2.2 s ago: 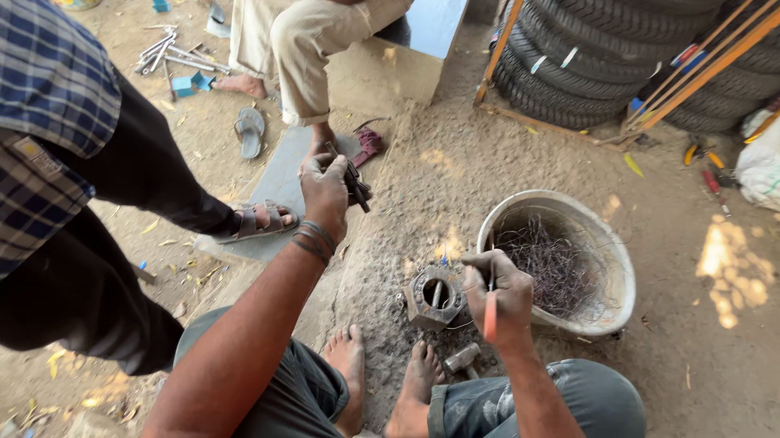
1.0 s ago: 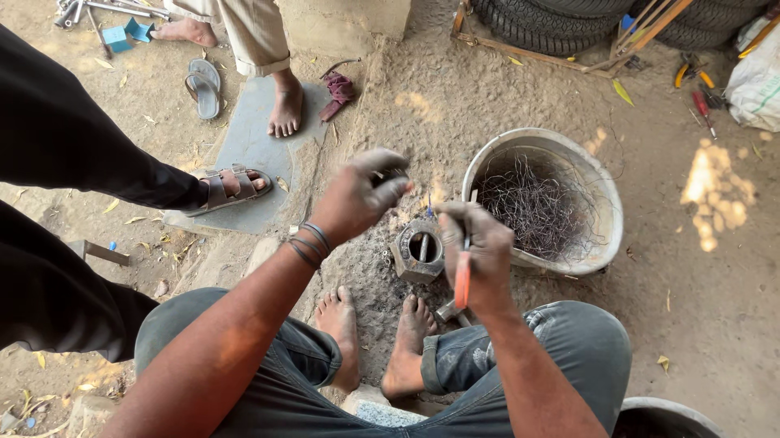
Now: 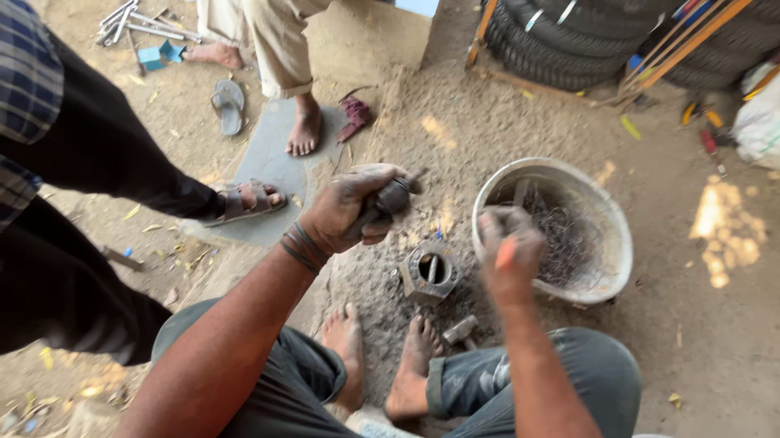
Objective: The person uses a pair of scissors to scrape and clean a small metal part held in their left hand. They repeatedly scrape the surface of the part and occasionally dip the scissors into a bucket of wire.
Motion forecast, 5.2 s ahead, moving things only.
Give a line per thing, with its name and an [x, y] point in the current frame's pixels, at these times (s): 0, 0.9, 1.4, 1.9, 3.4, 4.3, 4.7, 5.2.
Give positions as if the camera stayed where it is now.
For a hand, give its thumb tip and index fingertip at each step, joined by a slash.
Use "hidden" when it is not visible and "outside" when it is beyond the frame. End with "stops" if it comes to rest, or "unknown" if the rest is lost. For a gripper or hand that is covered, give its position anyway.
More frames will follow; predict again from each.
orange-handled scissors: [507, 243] [460, 288] [528, 248] [622, 249] [491, 257] [495, 257] [484, 256] [486, 254]
small metal motor armature: [390, 198] [410, 200] [396, 193] [326, 164] [410, 201] [414, 212] [407, 209] [409, 208]
left hand: [391, 166]/[419, 188] [417, 185]/[412, 185] [386, 159]/[415, 182] [316, 158]/[308, 127] [424, 224]/[435, 181] [434, 236]/[437, 188] [430, 236]/[432, 184] [424, 232]/[430, 182]
right hand: [480, 215]/[481, 214] [435, 253]/[434, 246] [503, 225]/[497, 234] [607, 209]/[601, 218] [456, 235]/[455, 222] [480, 226]/[469, 224] [473, 228]/[455, 225] [477, 228]/[454, 226]

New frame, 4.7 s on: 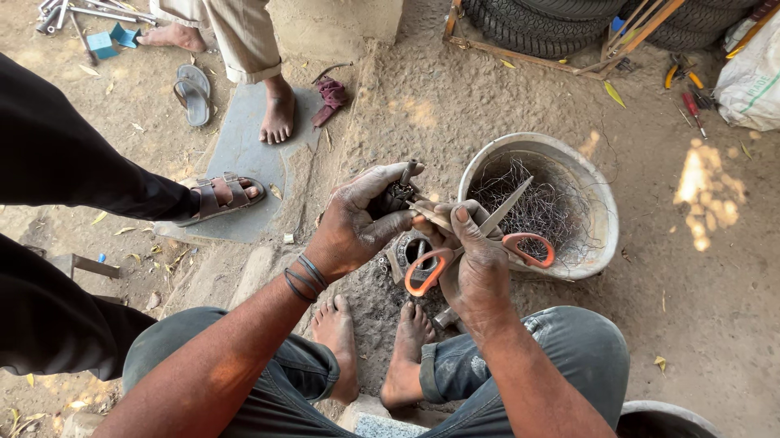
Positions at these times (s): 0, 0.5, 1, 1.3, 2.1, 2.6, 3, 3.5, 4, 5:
small metal motor armature: [394, 196] [395, 195] [394, 199] [388, 200] [390, 200] [391, 201] [391, 202] [388, 202] [391, 208] [401, 214]
left hand: [419, 222]/[418, 168] [412, 219]/[416, 167] [417, 224]/[413, 172] [413, 222]/[409, 169] [413, 224]/[411, 169] [416, 225]/[410, 171] [415, 225]/[411, 177] [412, 222]/[404, 170] [412, 228]/[411, 181] [397, 210]/[416, 195]
right hand: [461, 211]/[443, 209] [466, 210]/[443, 209] [470, 207]/[450, 208] [455, 211]/[438, 211] [460, 212]/[440, 209] [466, 209]/[442, 210] [456, 210]/[437, 213] [461, 207]/[441, 208] [455, 211]/[437, 215] [471, 199]/[442, 210]

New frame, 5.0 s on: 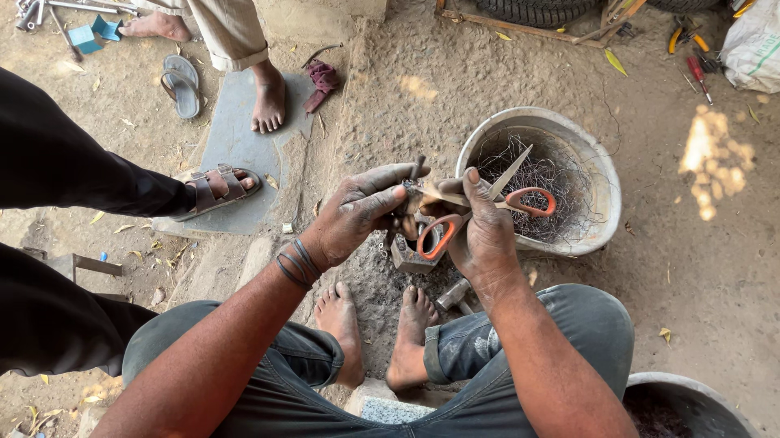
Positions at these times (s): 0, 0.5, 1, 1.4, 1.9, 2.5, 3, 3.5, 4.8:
orange-handled scissors: [483, 203] [491, 201] [431, 200] [414, 195] [419, 202] [496, 145] [498, 203] [468, 202] [450, 227]
small metal motor armature: [406, 195] [396, 185] [390, 185] [381, 187] [370, 178] [399, 193] [386, 206] [354, 192] [389, 223]
left hand: [401, 190]/[421, 173] [395, 181]/[404, 161] [407, 199]/[407, 169] [406, 198]/[404, 168] [366, 162]/[376, 168] [414, 198]/[403, 185] [394, 180]/[393, 186] [338, 149]/[348, 161] [415, 236]/[408, 207]
right hand: [479, 175]/[448, 189] [460, 178]/[440, 190] [416, 199]/[426, 189] [409, 198]/[419, 193] [404, 210]/[406, 198] [491, 146]/[494, 139] [469, 193]/[464, 194] [453, 190]/[454, 191] [426, 210]/[423, 218]

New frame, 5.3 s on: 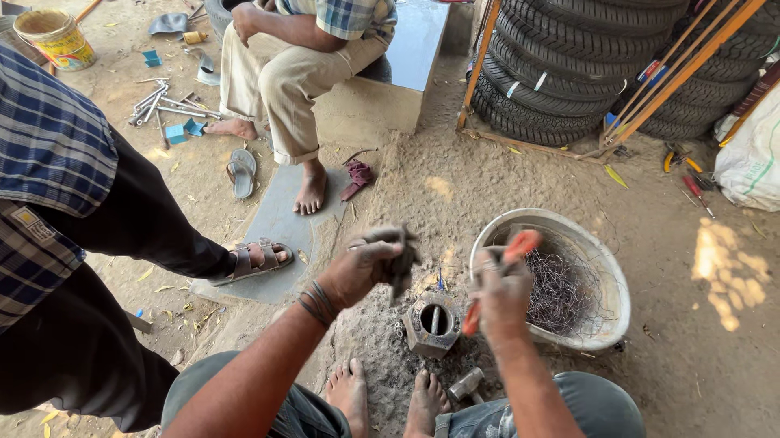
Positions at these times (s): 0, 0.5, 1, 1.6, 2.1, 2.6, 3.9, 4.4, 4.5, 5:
orange-handled scissors: [500, 270] [554, 278] [469, 300] [500, 293] [510, 290] [550, 290] [581, 321] [533, 324] [534, 317] [528, 306]
small metal motor armature: [400, 262] [381, 229] [432, 274] [398, 263] [409, 275] [361, 210] [432, 272] [448, 284] [449, 284] [442, 292]
left hand: [391, 247]/[409, 242] [389, 216]/[386, 212] [445, 289]/[443, 268] [424, 262]/[406, 248] [404, 278]/[427, 259] [364, 202]/[362, 202] [432, 290]/[445, 241] [457, 312]/[456, 271] [461, 313]/[453, 276] [468, 320]/[441, 285]
right hand: [480, 252]/[480, 258] [543, 247]/[541, 252] [456, 278]/[454, 272] [467, 275]/[465, 280] [493, 260]/[496, 265] [527, 259]/[530, 262] [524, 279]/[520, 270] [473, 297]/[476, 291] [480, 295]/[481, 288] [491, 287]/[489, 286]

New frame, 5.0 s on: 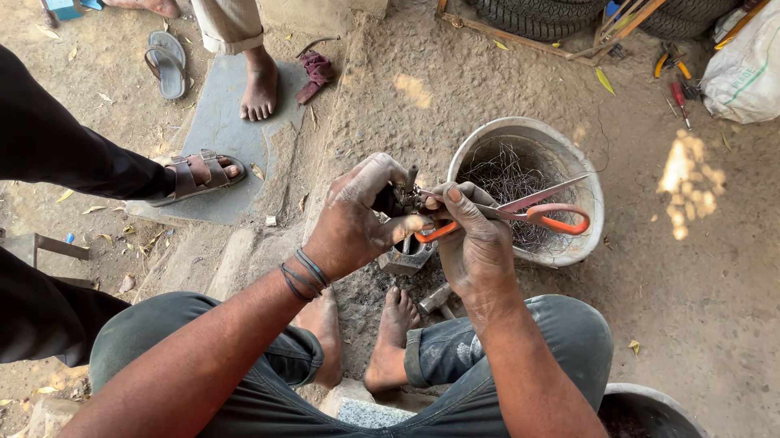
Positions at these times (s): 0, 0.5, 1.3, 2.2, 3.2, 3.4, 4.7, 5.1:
orange-handled scissors: [497, 213] [501, 210] [499, 224] [482, 235] [402, 210] [396, 205] [483, 202] [594, 186]
small metal motor armature: [401, 198] [408, 211] [412, 190] [400, 184] [374, 165] [371, 166] [309, 116] [355, 165]
left hand: [429, 230]/[400, 190] [430, 249]/[407, 209] [417, 216]/[421, 173] [415, 205]/[406, 171] [403, 184]/[375, 161] [396, 183]/[373, 152] [338, 103]/[319, 98] [357, 146]/[370, 160]
right hand: [458, 193]/[456, 191] [462, 197]/[454, 202] [447, 201]/[445, 194] [444, 188]/[443, 185] [405, 217]/[407, 187] [401, 213]/[399, 195] [440, 199]/[453, 228] [567, 156]/[559, 175]

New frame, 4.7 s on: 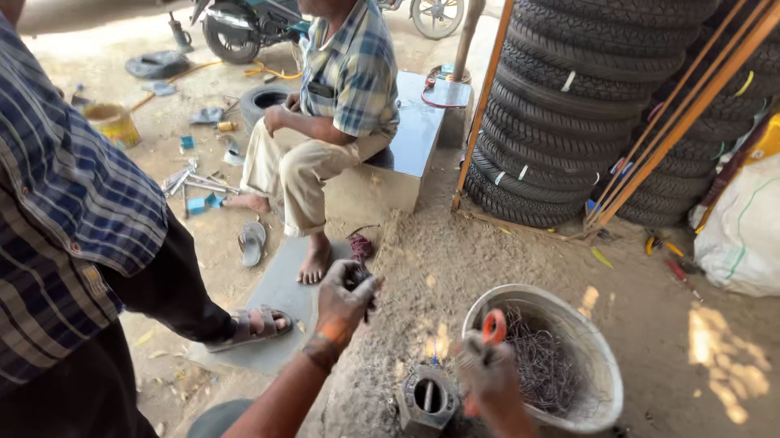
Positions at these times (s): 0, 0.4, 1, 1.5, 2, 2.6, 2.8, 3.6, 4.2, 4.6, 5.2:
orange-handled scissors: [486, 350] [578, 341] [437, 360] [466, 344] [443, 357] [453, 352] [446, 353] [477, 343] [481, 339] [475, 358] [460, 368]
small metal motor armature: [358, 283] [388, 317] [379, 356] [379, 318] [350, 312] [330, 286] [354, 316] [389, 331] [377, 322] [382, 330] [402, 323]
left hand: [379, 276]/[366, 272] [390, 304]/[398, 314] [397, 321]/[394, 343] [401, 313]/[399, 316] [347, 278]/[363, 298] [345, 267]/[340, 275] [370, 309]/[366, 300] [398, 343]/[405, 323] [370, 313]/[385, 315] [384, 313]/[390, 310] [418, 332]/[409, 322]
right hand: [452, 347]/[464, 373] [551, 316]/[550, 332] [419, 358]/[417, 360] [446, 341]/[440, 342] [424, 358]/[425, 358] [437, 362]/[439, 361] [436, 353]/[437, 348] [455, 336]/[451, 342] [465, 341]/[468, 338] [458, 352]/[460, 340] [436, 364]/[434, 373]

